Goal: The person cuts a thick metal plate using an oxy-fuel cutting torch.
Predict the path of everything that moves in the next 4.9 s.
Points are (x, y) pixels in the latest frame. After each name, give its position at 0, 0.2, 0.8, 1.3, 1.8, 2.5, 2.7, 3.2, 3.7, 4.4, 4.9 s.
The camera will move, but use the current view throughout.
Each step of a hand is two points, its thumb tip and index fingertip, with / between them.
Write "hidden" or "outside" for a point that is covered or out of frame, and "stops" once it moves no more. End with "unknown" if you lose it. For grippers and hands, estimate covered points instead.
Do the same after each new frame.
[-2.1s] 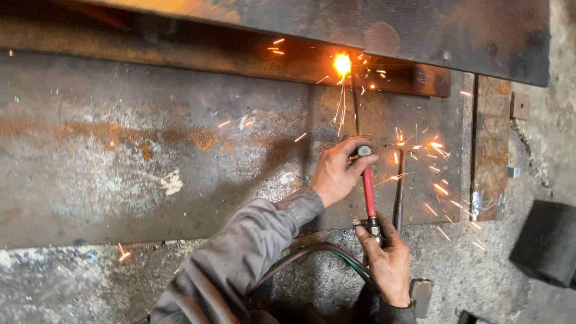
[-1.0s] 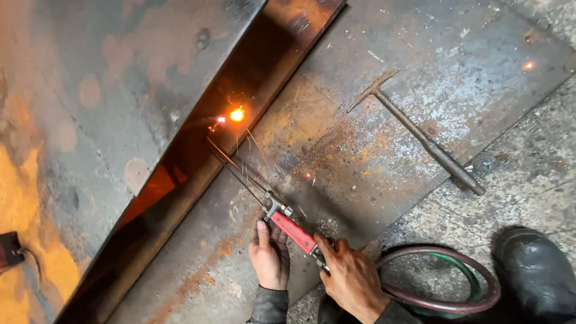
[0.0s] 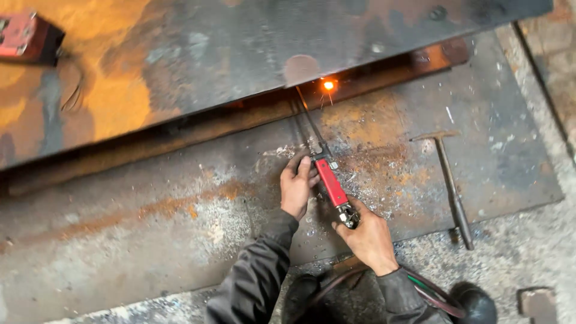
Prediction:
right hand: (335, 225)/(350, 198) (333, 225)/(351, 198) (326, 227)/(346, 199) (325, 225)/(347, 197) (323, 226)/(343, 198) (323, 226)/(343, 198) (323, 226)/(342, 199) stops

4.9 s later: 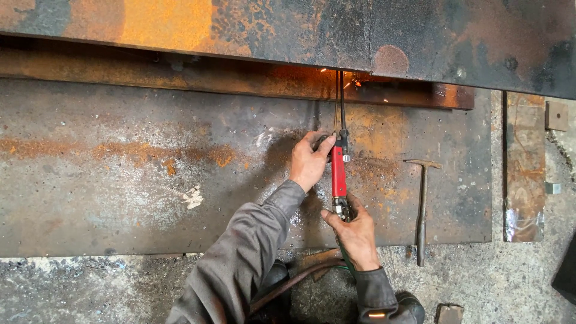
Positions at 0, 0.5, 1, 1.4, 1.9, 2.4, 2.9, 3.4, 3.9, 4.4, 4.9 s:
left hand: (332, 139)/(329, 135) (332, 140)/(330, 137) (331, 139)/(329, 137) (331, 140)/(328, 137) (329, 140)/(327, 137) (329, 141)/(326, 139) (328, 143)/(327, 140) (327, 145)/(326, 142) (326, 146)/(325, 144) stops

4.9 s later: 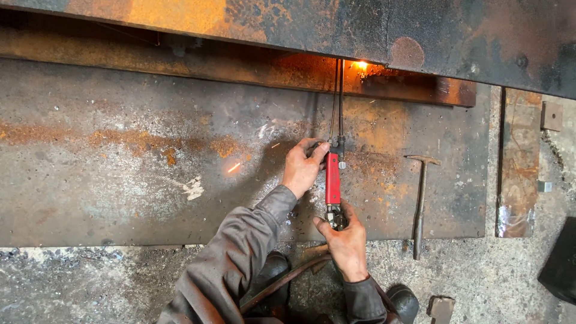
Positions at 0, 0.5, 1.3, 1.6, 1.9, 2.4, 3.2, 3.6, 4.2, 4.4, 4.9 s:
red-handled oxy-fuel cutting torch: (333, 167) (332, 168) (331, 171) (330, 172) (329, 172) (330, 173) (330, 175) stops
left hand: (326, 146)/(324, 144) (326, 147)/(323, 143) (324, 149)/(324, 147) (322, 151)/(322, 147) (322, 152)/(322, 148) (323, 153)/(321, 149) (324, 154)/(321, 150) (323, 155)/(320, 152) (322, 157)/(320, 153) stops
right hand: (317, 220)/(336, 201) (316, 221)/(337, 201) (315, 224)/(331, 206) (314, 224)/(332, 204) (314, 226)/(334, 204) (313, 227)/(332, 206) (313, 229)/(331, 209) stops

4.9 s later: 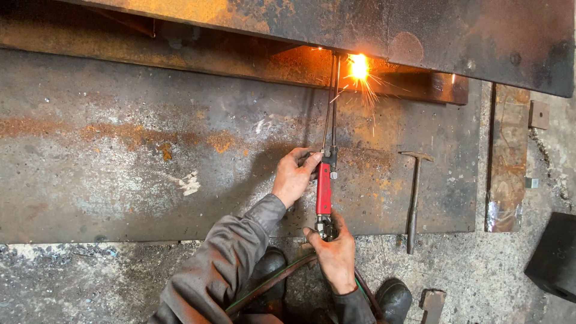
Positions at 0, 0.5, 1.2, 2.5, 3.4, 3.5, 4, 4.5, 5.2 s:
red-handled oxy-fuel cutting torch: (324, 176) (324, 178) (324, 179) (326, 178) (331, 167) (330, 166) (331, 167) (328, 166) (324, 167)
left hand: (319, 157)/(315, 154) (318, 158)/(316, 154) (317, 160)/(316, 157) (319, 158)/(317, 156) (322, 145)/(319, 143) (322, 145)/(321, 144) (326, 145)/(324, 144) (323, 142)/(321, 139) (318, 142)/(318, 138)
right hand: (308, 231)/(324, 209) (307, 232)/(325, 211) (307, 234)/(325, 212) (310, 234)/(328, 211) (322, 221)/(338, 204) (321, 220)/(337, 202) (322, 221)/(336, 205) (320, 219)/(334, 201) (316, 219)/(330, 201)

